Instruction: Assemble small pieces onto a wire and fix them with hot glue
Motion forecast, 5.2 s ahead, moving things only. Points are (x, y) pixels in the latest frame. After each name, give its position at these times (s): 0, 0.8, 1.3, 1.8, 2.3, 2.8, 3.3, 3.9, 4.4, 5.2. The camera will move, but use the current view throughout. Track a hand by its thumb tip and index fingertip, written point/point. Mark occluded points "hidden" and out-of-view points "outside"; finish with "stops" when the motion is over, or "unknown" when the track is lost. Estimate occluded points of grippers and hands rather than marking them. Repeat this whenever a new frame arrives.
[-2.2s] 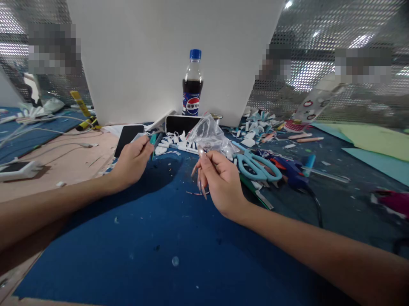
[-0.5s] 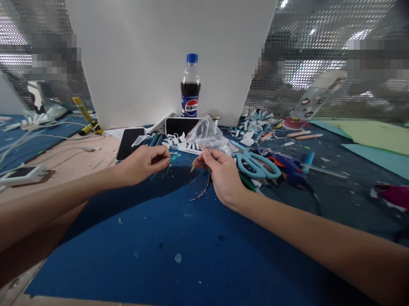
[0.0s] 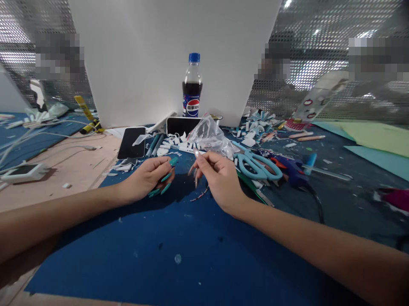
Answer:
thin wire strung with small beads: (207, 190) (198, 194) (198, 194) (199, 195) (197, 196) (194, 198) (194, 199) stops
left hand: (175, 161)/(169, 179) (177, 166)/(174, 178) (177, 167)/(173, 178) (179, 167)/(173, 179) (179, 167)/(175, 180) (179, 166)/(173, 180) (177, 166)/(173, 179) (178, 169)/(174, 180) (179, 169)/(178, 179) (180, 174)/(172, 186)
right hand: (197, 154)/(195, 171) (193, 165)/(196, 186) (191, 166)/(195, 184) (192, 167)/(196, 185) (191, 169)/(195, 185) (187, 174)/(193, 189) (187, 175)/(193, 189) (189, 172)/(194, 186) (190, 172)/(194, 186) (177, 180)/(189, 196)

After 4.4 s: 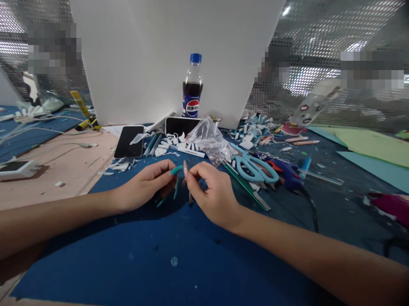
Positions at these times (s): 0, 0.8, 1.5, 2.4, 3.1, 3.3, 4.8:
thin wire strung with small beads: (192, 201) (191, 204) (201, 201) (198, 203) (189, 194) (188, 194) (202, 198)
left hand: (178, 170)/(176, 180) (178, 175)/(170, 187) (164, 157)/(159, 168) (171, 164)/(167, 175) (177, 182)/(168, 192) (178, 182)/(170, 191) (175, 187)/(166, 190)
right hand: (189, 173)/(192, 188) (176, 182)/(187, 197) (193, 155)/(188, 174) (208, 214)/(194, 196) (196, 200)/(195, 192) (195, 200)/(194, 191) (190, 163)/(194, 178)

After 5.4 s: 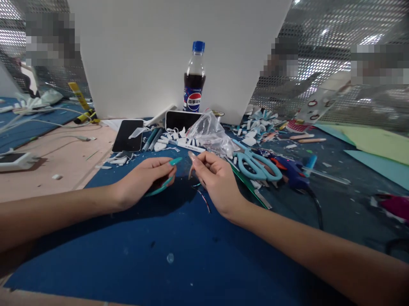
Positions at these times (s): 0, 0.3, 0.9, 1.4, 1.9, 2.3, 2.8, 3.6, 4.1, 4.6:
thin wire strung with small beads: (202, 196) (198, 194) (194, 193) (195, 194) (194, 194) (194, 195) (192, 195) (194, 197) (197, 202) (202, 199)
left hand: (176, 165)/(166, 180) (175, 159)/(167, 176) (174, 160)/(168, 175) (177, 162)/(170, 176) (177, 162)/(170, 175) (178, 163)/(170, 177) (179, 165)/(167, 181) (164, 166)/(158, 177) (167, 169)/(157, 182) (158, 152)/(156, 159)
right hand: (191, 156)/(197, 174) (182, 168)/(188, 185) (179, 167)/(186, 187) (179, 168)/(185, 187) (179, 166)/(185, 186) (177, 167)/(185, 186) (177, 170)/(184, 185) (178, 167)/(176, 189) (175, 174)/(184, 193) (182, 164)/(193, 182)

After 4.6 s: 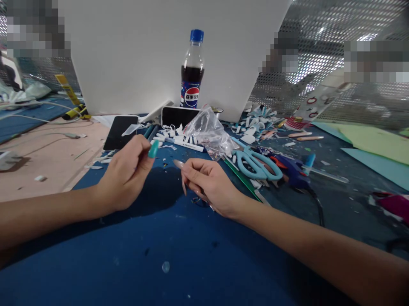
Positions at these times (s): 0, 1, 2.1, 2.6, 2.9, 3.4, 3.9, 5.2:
thin wire strung with small beads: (201, 201) (201, 197) (199, 197) (196, 196) (195, 196) (196, 196) (193, 200) (191, 201)
left hand: (152, 151)/(150, 158) (163, 163)/(157, 167) (163, 155)/(154, 155) (167, 155)/(161, 155) (163, 157)/(166, 162) (164, 147)/(159, 155) (172, 156)/(165, 170) (173, 157)/(166, 170)
right hand: (179, 164)/(191, 184) (191, 155)/(197, 172) (191, 154)/(196, 171) (189, 154)/(195, 170) (189, 155)/(195, 170) (189, 155)/(194, 171) (182, 161)/(191, 185) (180, 166)/(187, 188)

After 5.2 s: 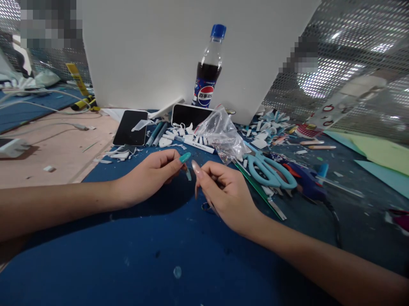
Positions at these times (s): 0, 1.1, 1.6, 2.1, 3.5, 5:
thin wire strung with small beads: (206, 207) (206, 208) (208, 208) (207, 207) (213, 196) (205, 206)
left hand: (187, 159)/(179, 172) (188, 162)/(181, 174) (188, 160)/(180, 174) (189, 161)/(180, 174) (179, 153)/(172, 168) (189, 172)/(178, 190)
right hand: (195, 169)/(201, 193) (190, 168)/(197, 189) (192, 166)/(197, 192) (192, 165)/(202, 191) (197, 163)/(197, 185) (198, 165)/(195, 189)

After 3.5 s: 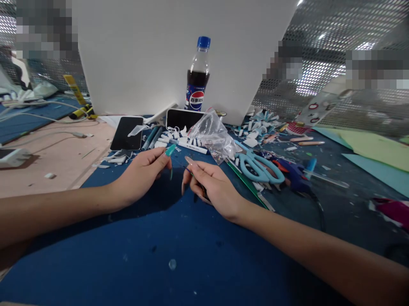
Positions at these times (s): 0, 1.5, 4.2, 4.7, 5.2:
thin wire strung with small beads: (204, 192) (196, 202) (206, 192) (209, 196) (210, 197)
left hand: (172, 154)/(167, 169) (181, 171)/(172, 189) unknown
right hand: (188, 162)/(188, 182) (189, 165)/(186, 186) (218, 146)/(217, 161) (213, 145)/(213, 161) (215, 146)/(214, 162)

